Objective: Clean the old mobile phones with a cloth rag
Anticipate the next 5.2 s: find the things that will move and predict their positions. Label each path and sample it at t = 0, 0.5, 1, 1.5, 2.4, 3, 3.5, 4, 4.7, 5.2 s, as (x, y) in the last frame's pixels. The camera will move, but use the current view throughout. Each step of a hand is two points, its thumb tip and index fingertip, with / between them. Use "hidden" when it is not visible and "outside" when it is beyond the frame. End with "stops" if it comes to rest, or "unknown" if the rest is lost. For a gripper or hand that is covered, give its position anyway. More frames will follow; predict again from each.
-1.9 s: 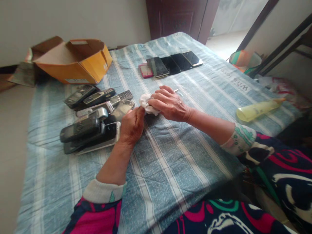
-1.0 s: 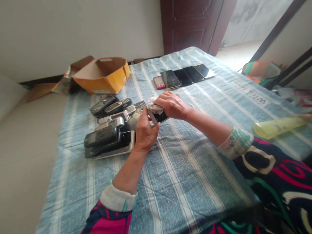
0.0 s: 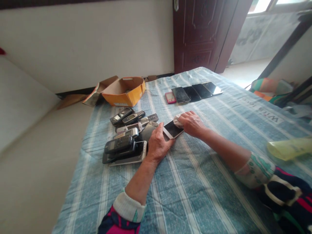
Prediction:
white cloth rag: (178, 122) (180, 126) (187, 126) (196, 125) (197, 123) (197, 123) (197, 123) (197, 121) stops
white-framed smartphone: (175, 128) (175, 131) (177, 130) (178, 128) (194, 113) (201, 92) (197, 92) (191, 90) (187, 89) (188, 89)
left hand: (172, 139)/(165, 122) (174, 141)/(168, 126) (174, 141)/(168, 126) (175, 141)/(168, 126) (189, 117)/(187, 120) (206, 99)/(196, 96) (202, 99)/(192, 92) (202, 97)/(192, 88) (200, 97)/(193, 93) (202, 97)/(192, 93)
right hand: (181, 122)/(179, 124) (184, 127)/(182, 130) (191, 128)/(189, 130) (201, 125)/(196, 125) stops

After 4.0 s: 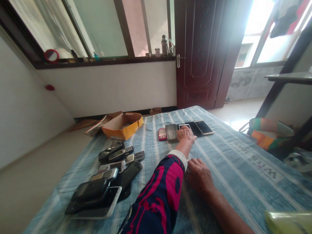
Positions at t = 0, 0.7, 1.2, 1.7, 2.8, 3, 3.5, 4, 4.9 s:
left hand: (196, 138)/(186, 127) (195, 137)/(188, 132) (196, 137)/(187, 132) (196, 138)/(188, 133) (191, 138)/(192, 134) (191, 138)/(192, 135) (192, 138)/(192, 135) (192, 137)/(192, 133) (190, 141)/(190, 135)

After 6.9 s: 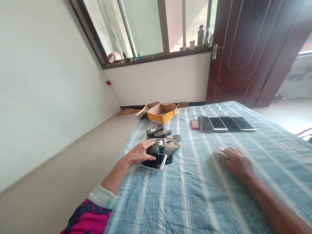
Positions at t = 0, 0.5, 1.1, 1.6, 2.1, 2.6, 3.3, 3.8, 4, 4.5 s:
dark gray keypad phone: (152, 150) (153, 146) (156, 140) (157, 139) (156, 139) (156, 138) (154, 138) (152, 141) stops
left hand: (155, 160)/(157, 144) (156, 157)/(158, 143) (158, 150)/(159, 138) (158, 148)/(160, 137) (159, 146)/(159, 136) (158, 144)/(159, 135) (155, 143)/(155, 136) (154, 139)/(152, 133) (151, 136)/(149, 132) (156, 131)/(153, 129)

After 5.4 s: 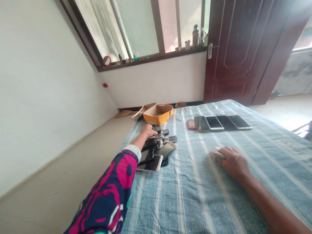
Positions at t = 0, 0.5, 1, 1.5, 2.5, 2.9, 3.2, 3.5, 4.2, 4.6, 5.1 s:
white cloth rag: (217, 155) (218, 156) (218, 155) (218, 156) (218, 156) (218, 156) (217, 155) (216, 154) (199, 155) (193, 159) (207, 153)
black rounded smartphone: (146, 155) (146, 155) (146, 155) (146, 155) (142, 158) (141, 159) (146, 160) (189, 159) (210, 154) (208, 156) (200, 160)
left hand: (156, 130)/(154, 128) (160, 130)/(158, 129) (155, 138)/(154, 134) (147, 150)/(146, 141) (142, 171)/(143, 148) (139, 170)/(140, 153) (148, 172)/(146, 155) (188, 171)/(182, 157) (201, 169)/(199, 154) (195, 171)/(195, 156) (198, 173)/(195, 153)
right hand: (222, 156)/(216, 155) (222, 156)/(217, 155) (222, 156)/(216, 154) (223, 157)/(219, 157) (223, 157)/(218, 156) (222, 156)/(218, 157) (222, 156)/(217, 155) (221, 156)/(216, 154) (203, 162)/(196, 156) (194, 164)/(190, 159) (209, 156)/(206, 154)

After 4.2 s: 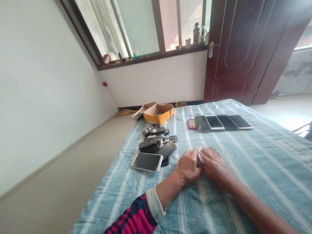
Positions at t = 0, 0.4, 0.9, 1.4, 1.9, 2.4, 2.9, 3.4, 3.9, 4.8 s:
white cloth rag: (199, 155) (194, 159) (208, 153) (195, 161) (203, 154) (196, 159) (206, 156) (199, 161) stops
black rounded smartphone: (211, 154) (209, 156) (201, 160) (207, 157) (200, 160) (207, 156) (201, 160) (206, 156) stops
left hand: (201, 168)/(200, 153) (195, 170)/(196, 156) (198, 173)/(196, 153) (197, 173)/(194, 151) (199, 174)/(195, 152) (198, 173)/(195, 152) (199, 173)/(196, 154) (200, 173)/(197, 156) (199, 172)/(197, 158) (199, 172)/(197, 159)
right hand: (203, 162)/(197, 156) (195, 164)/(191, 159) (210, 156)/(206, 153) (198, 164)/(193, 159) (207, 157)/(204, 152) (200, 163)/(195, 158) (208, 161)/(207, 158) (204, 164)/(201, 163) (201, 163)/(199, 160) (202, 163)/(200, 160)

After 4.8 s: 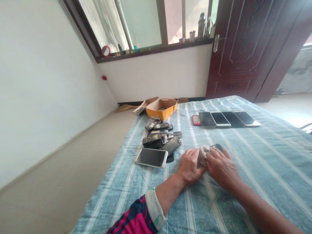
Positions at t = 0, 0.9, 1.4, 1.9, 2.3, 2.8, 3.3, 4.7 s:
white cloth rag: (203, 155) (213, 153) (205, 156) (211, 153) (212, 152) (204, 156) (214, 153) (209, 154)
right hand: (208, 159)/(205, 156) (216, 156)/(218, 159) (209, 159)/(208, 158) (214, 157)/(215, 159) (214, 156)/(215, 158) (207, 160)/(207, 161) (216, 156)/(217, 160) (212, 158)/(213, 162)

